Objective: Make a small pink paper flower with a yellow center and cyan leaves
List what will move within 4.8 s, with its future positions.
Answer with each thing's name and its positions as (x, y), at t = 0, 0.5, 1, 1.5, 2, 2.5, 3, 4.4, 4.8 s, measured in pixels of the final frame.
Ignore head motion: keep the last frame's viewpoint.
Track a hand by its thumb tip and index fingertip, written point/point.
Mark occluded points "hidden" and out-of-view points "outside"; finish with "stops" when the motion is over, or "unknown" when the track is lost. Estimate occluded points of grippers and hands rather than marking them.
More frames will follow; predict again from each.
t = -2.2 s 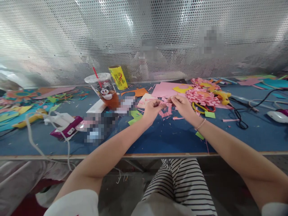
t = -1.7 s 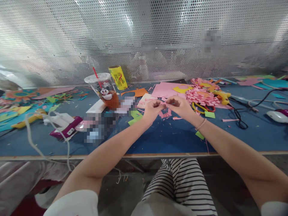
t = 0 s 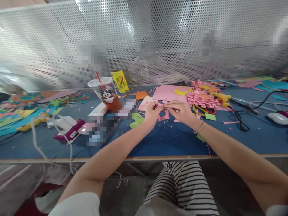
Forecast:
left hand: (165, 106)/(161, 108) (166, 106)/(163, 106) (169, 109)/(168, 109) (167, 108)/(166, 109) (168, 109)/(168, 107) (169, 108)/(168, 105) (166, 105)/(163, 105) (168, 108)/(165, 110) (169, 108)/(166, 109)
right hand: (168, 109)/(163, 108) (169, 107)/(165, 108) (168, 105)/(168, 107) (167, 107)/(166, 108) (168, 107)/(166, 109) (169, 104)/(169, 106) stops

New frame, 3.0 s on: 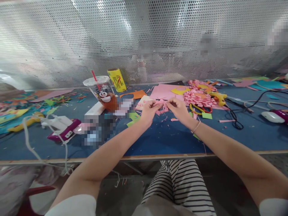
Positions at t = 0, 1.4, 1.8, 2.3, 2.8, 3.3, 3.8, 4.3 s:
small pink paper cutout: (163, 107) (163, 111) (164, 111) (164, 111) stops
left hand: (163, 104)/(160, 104) (166, 107)/(162, 109) (166, 107)/(163, 108) (166, 108)/(163, 108) (166, 108)/(163, 109) (165, 108)/(163, 108) (166, 109)/(164, 108) (168, 109)/(166, 109)

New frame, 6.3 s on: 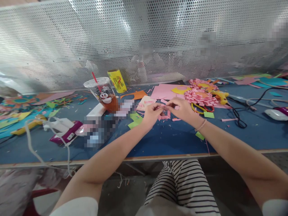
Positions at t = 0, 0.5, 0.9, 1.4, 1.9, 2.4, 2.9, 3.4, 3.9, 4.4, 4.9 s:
small pink paper cutout: (165, 112) (165, 106) (164, 107) (166, 111) (166, 112) stops
right hand: (166, 108)/(167, 109) (171, 101)/(171, 104) (169, 103)/(169, 103) (167, 107)/(166, 107) (166, 105)/(167, 107) (164, 106)/(166, 107) (165, 104)/(165, 107) (165, 105)/(166, 108) (165, 106)/(165, 108) (167, 103)/(167, 107) (165, 106)/(167, 107)

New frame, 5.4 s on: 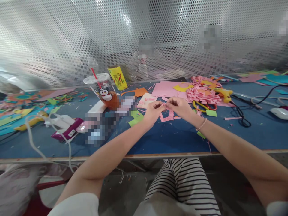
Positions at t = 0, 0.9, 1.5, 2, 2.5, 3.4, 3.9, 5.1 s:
small pink paper cutout: (168, 113) (165, 103) (166, 103) (163, 102) (160, 102) (154, 100) (155, 100) (164, 106)
yellow and red handled scissors: (198, 106) (198, 106) (198, 106) (198, 106) (197, 105) hidden hidden (177, 99)
left hand: (167, 107)/(167, 109) (164, 104)/(162, 101) (164, 104)/(162, 99) (161, 104)/(157, 98) (160, 103)/(157, 101) (156, 98)/(153, 98) (155, 98)/(154, 99) (171, 110)/(165, 106)
right hand: (165, 104)/(167, 107) (170, 98)/(169, 101) (171, 99)/(171, 101) (169, 103)/(170, 102) (200, 104)/(201, 104) unknown

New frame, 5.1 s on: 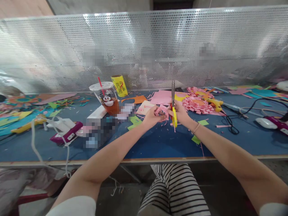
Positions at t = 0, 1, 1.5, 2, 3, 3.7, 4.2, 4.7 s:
small pink paper cutout: (162, 112) (166, 116) (165, 115) (166, 115) (155, 107) stops
yellow and red handled scissors: (173, 107) (173, 107) (173, 108) (172, 109) (169, 110) (167, 112) stops
left hand: (168, 117)/(163, 112) (164, 113)/(164, 116) (163, 112)/(161, 111) (164, 113)/(162, 113) (157, 104)/(155, 106) stops

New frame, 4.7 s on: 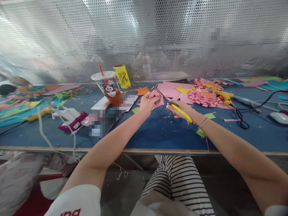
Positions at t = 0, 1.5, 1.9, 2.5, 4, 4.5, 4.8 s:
small pink paper cutout: (157, 99) (166, 108) (165, 103) (164, 103) (164, 104) (157, 99) (158, 100)
yellow and red handled scissors: (171, 103) (174, 101) (179, 97) (179, 97) (177, 98) (172, 102) (170, 103)
left hand: (161, 97)/(158, 97) (170, 109)/(165, 109) (169, 103)/(167, 99) (165, 98)/(165, 98) (168, 102)/(167, 100) (161, 95)/(158, 95) (162, 95)/(159, 95)
right hand: (166, 108)/(169, 109) (169, 107)/(170, 100) (171, 103)/(175, 99) (170, 104)/(174, 100) (170, 106)/(172, 101) (171, 108)/(171, 104) (170, 110)/(169, 106)

